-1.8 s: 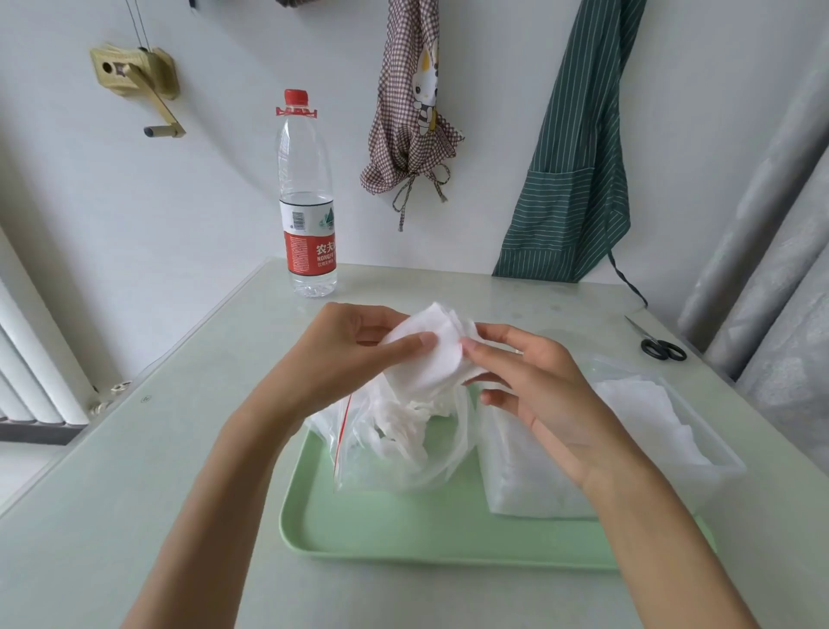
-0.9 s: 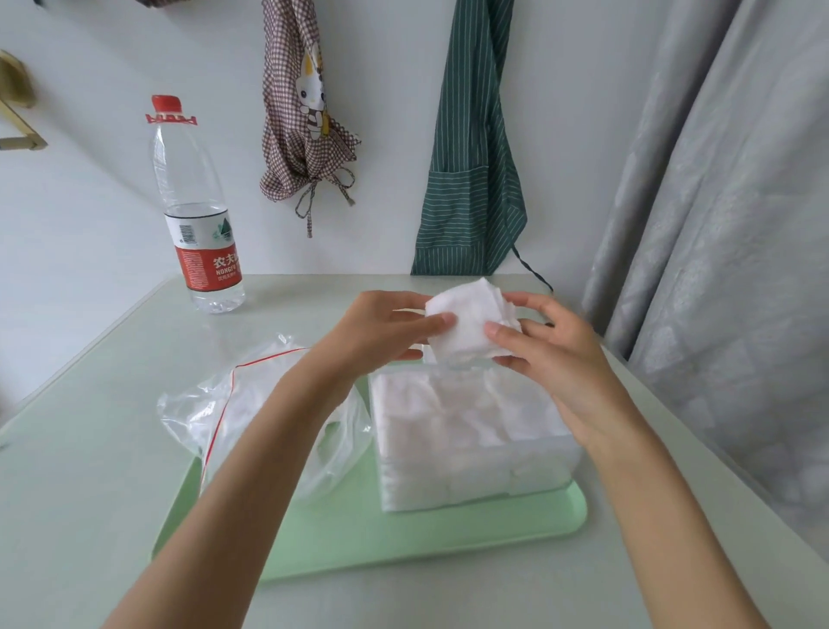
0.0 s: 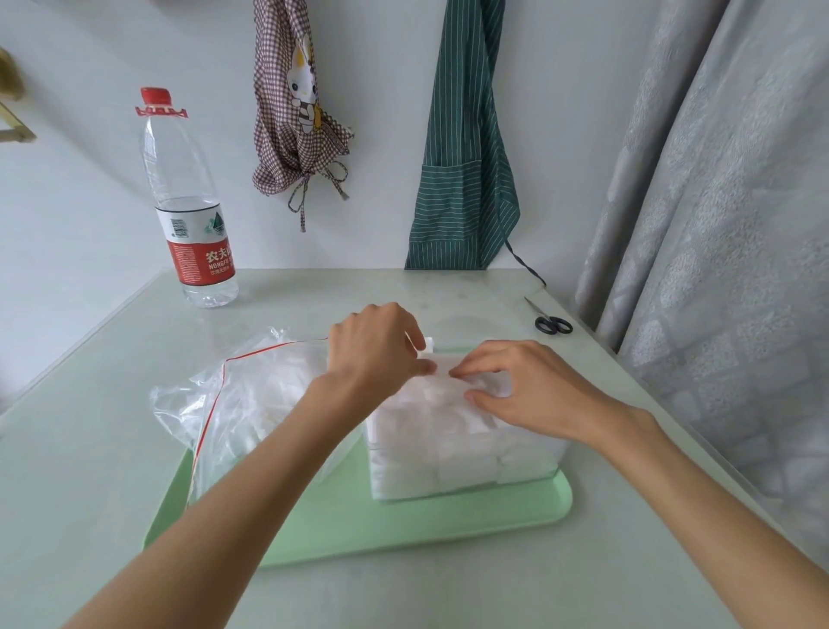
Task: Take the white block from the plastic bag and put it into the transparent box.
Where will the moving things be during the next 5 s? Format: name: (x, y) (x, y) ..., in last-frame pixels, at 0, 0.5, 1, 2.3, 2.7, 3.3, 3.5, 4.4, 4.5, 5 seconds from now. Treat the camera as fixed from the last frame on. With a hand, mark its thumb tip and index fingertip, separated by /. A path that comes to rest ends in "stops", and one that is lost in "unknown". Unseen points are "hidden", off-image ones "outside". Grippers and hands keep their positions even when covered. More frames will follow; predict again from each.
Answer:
white cotton pad stack: (443, 380) (448, 384) (449, 382) (478, 378) (470, 382) (458, 380) stops
thin white cotton pad: hidden hidden hidden (497, 365) (491, 369) (500, 359) (500, 306) (495, 372) stops
left hand: (440, 356)/(424, 342) (455, 380)/(444, 366) (450, 365)/(442, 363) (434, 361)/(480, 365) (418, 379)/(471, 392) (415, 376)/(467, 389) (386, 338)/(436, 340) (469, 385)/(478, 360) (474, 384)/(485, 357) (365, 361)/(380, 339)
right hand: (462, 391)/(445, 373) (454, 385)/(454, 392) (457, 368)/(458, 385) (513, 385)/(500, 367) (512, 382)/(497, 382) (512, 350)/(518, 363) (525, 299)/(514, 304) (499, 381)/(481, 360) (496, 379)/(480, 357) (483, 357)/(470, 348)

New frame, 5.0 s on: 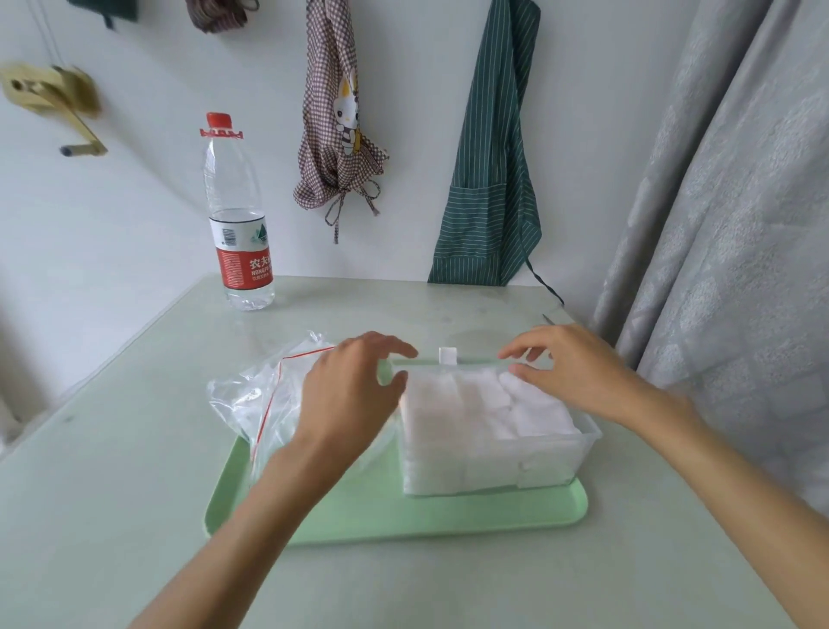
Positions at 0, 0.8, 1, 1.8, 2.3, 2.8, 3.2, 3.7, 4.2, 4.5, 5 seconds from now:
clear plastic zip bag with red seal: (282, 402) (309, 415) (310, 411) (284, 405) (284, 405) (284, 405) (284, 405) (284, 405) (303, 411) (297, 408) (298, 415)
white square cotton pad: hidden (314, 413) (315, 391) (450, 339) (430, 384) (430, 387) (431, 390) (423, 389) stops
white cotton pad bundle: hidden hidden hidden hidden hidden hidden hidden hidden hidden (309, 432) (341, 379)
left hand: (405, 365)/(419, 347) (292, 417)/(277, 385) (288, 411)/(278, 381) (440, 328)/(423, 358) (412, 359)/(412, 353) (414, 366)/(410, 361) (433, 379)/(440, 363) (392, 360)/(401, 345) (285, 458)/(303, 385) (281, 472)/(300, 382) (290, 426)/(304, 370)
right hand: (509, 368)/(497, 360) (316, 406)/(318, 400) (332, 380)/(329, 380) (484, 316)/(483, 299) (445, 380)/(456, 375) (450, 384)/(441, 369) (436, 395)/(433, 375) (435, 405)/(432, 385) (303, 407)/(301, 395) (302, 439)/(309, 425) (363, 368)/(354, 376)

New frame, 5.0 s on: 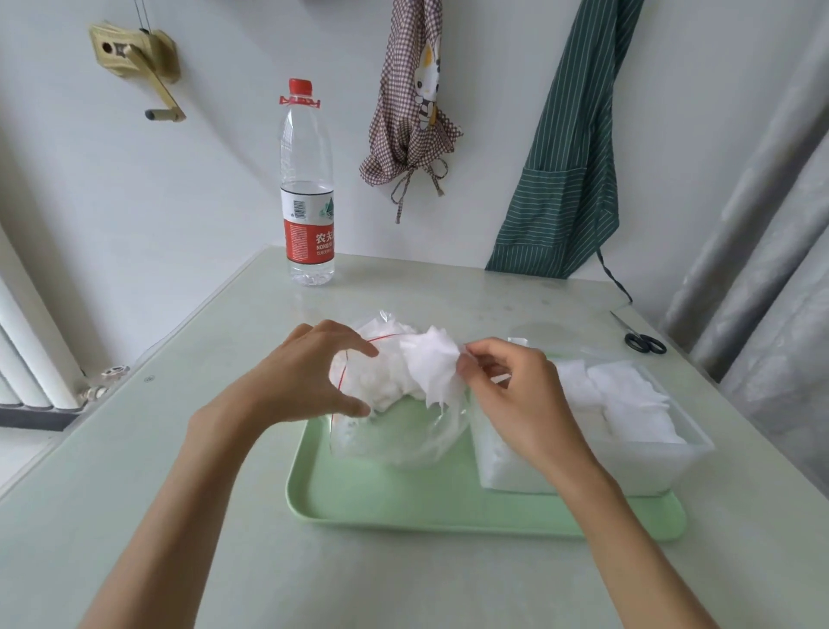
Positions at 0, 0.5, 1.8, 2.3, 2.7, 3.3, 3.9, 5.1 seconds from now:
clear plastic zip bag with red seal: (389, 396) (441, 386) stops
white cotton pad bundle: (433, 362) (467, 336) (587, 305) (580, 323) (575, 334) (505, 313) (496, 315) (588, 365)
left hand: (372, 406)/(385, 350) (461, 331)/(462, 329) (553, 315)/(568, 308) (571, 319)/(594, 330) (552, 325)/(568, 335) (490, 297)/(502, 303) (483, 300)/(491, 308) (573, 344)/(563, 337)
right hand: (456, 352)/(447, 359) (495, 340)/(490, 330) (598, 312)/(610, 306) (590, 315)/(582, 292) (593, 326)/(573, 322) (580, 409)/(578, 417) (571, 419)/(566, 392) (590, 348)/(592, 329)

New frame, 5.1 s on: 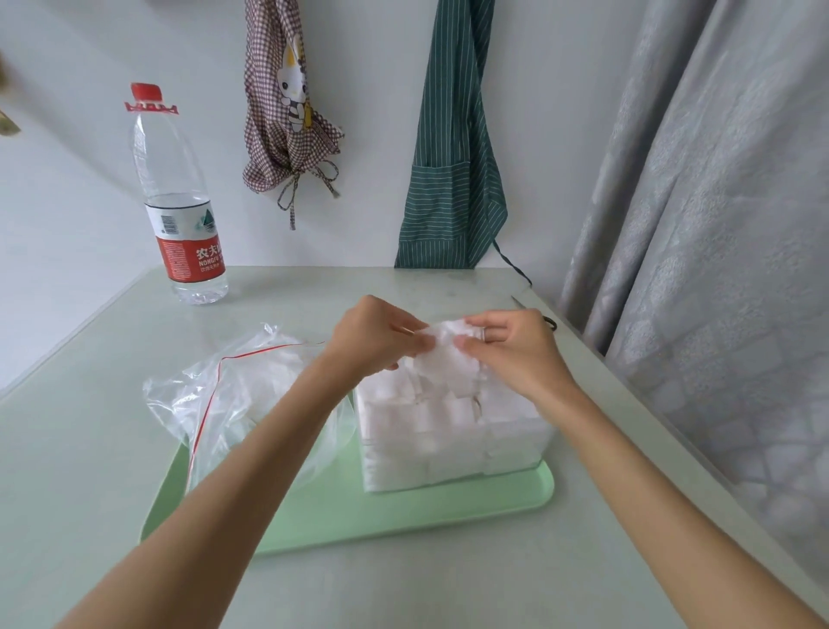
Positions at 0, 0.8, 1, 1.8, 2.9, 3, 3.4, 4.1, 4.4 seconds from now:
clear plastic zip bag with red seal: (246, 399) (246, 399) (246, 399) (247, 407) (199, 442) (206, 442) (227, 432) (233, 428) (215, 438)
white cotton pad bundle: (448, 355) (443, 375) (442, 383) (442, 376) stops
left hand: (435, 337)/(430, 330) (443, 373)/(436, 348) (443, 382)/(436, 353) (283, 359)/(269, 354) (202, 460)/(182, 381) (194, 460)/(185, 389) (201, 447)/(209, 390) (217, 444)/(187, 363) (193, 455)/(178, 395)
right hand: (453, 338)/(457, 319) (458, 380)/(438, 357) (450, 388)/(435, 364) (302, 394)/(301, 378) (268, 465)/(256, 454) (259, 463)/(244, 460) (295, 422)/(271, 413) (248, 422)/(240, 421) (238, 469)/(253, 455)

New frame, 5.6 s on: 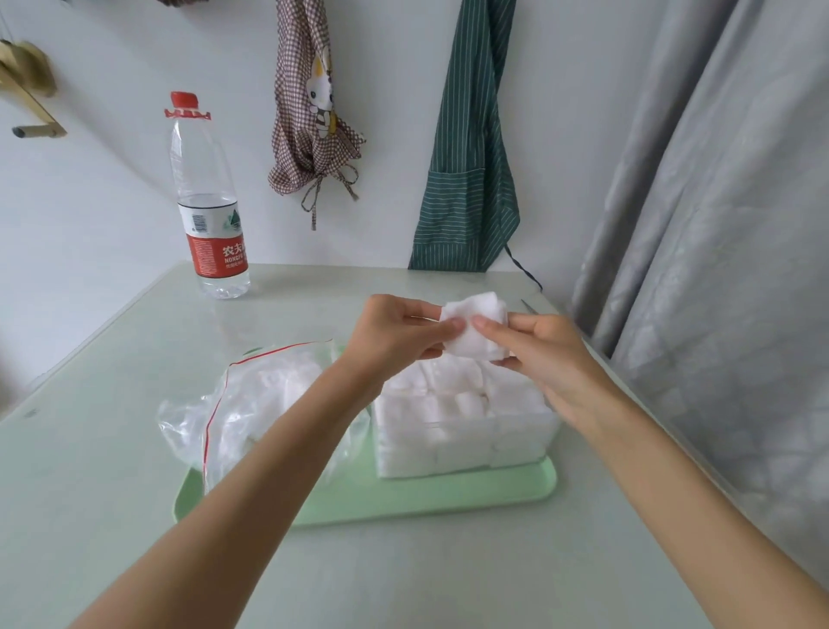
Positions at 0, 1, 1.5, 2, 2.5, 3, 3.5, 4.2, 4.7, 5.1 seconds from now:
clear plastic zip bag with red seal: (256, 409) (256, 409) (256, 409) (256, 409) (256, 409) (281, 420) (247, 439) (250, 440) (270, 440) (260, 442)
small white cotton pad stack: (474, 326) (518, 357) (514, 391) stops
folded white cotton pad: hidden hidden hidden hidden hidden hidden hidden hidden (289, 419) (296, 398)
left hand: (465, 323)/(459, 327) (500, 354)/(492, 345) (498, 388)/(510, 393) (512, 405)/(501, 385) (471, 382)/(472, 360) (311, 351)/(293, 363) (211, 373)/(194, 360) (270, 476)/(261, 380) (275, 463)/(262, 372) (270, 457)/(253, 369)
right hand: (472, 318)/(464, 321) (526, 353)/(539, 334) (526, 396)/(514, 379) (526, 412)/(507, 393) (507, 374)/(507, 364) (312, 408)/(305, 398) (295, 397)/(295, 376) (273, 439)/(291, 418) (302, 444)/(320, 438) (291, 406)/(299, 402)

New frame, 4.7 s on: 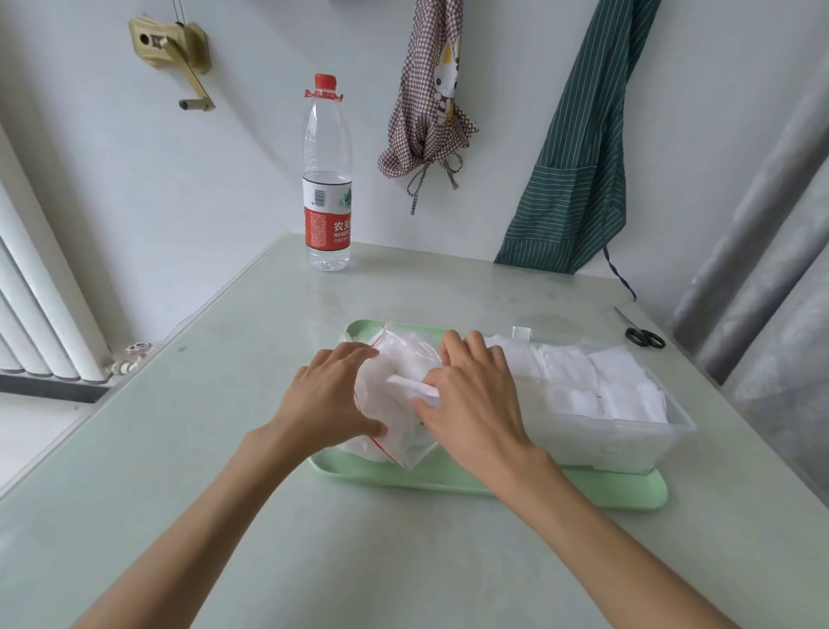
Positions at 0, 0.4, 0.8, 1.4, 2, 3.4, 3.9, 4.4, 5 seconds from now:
white cotton pad bunch: (383, 383) (398, 375) (439, 336) (543, 301) (527, 298) (557, 316) (519, 302) (514, 307) (548, 332)
folded white cotton pad: (414, 388) (430, 369) (509, 331) (653, 329) (587, 394) (587, 397) hidden hidden hidden
folded white cotton pad: hidden hidden hidden hidden hidden (604, 315) (583, 389) (589, 395) (586, 398)
left hand: (390, 427)/(381, 341) (388, 420)/(374, 337) (413, 278)/(414, 282) (542, 293)/(539, 295) (525, 292)/(524, 294) (576, 303)/(547, 327) (521, 287)/(512, 301) (505, 292)/(513, 299) (532, 298)/(550, 315)
right hand: (418, 413)/(438, 410) (419, 376)/(426, 373) (457, 333)/(464, 341) (614, 344)/(612, 329) (585, 403)/(578, 383) (596, 312)/(583, 311) (585, 390)/(578, 372) (581, 399)/(570, 389) (542, 353)/(541, 305)

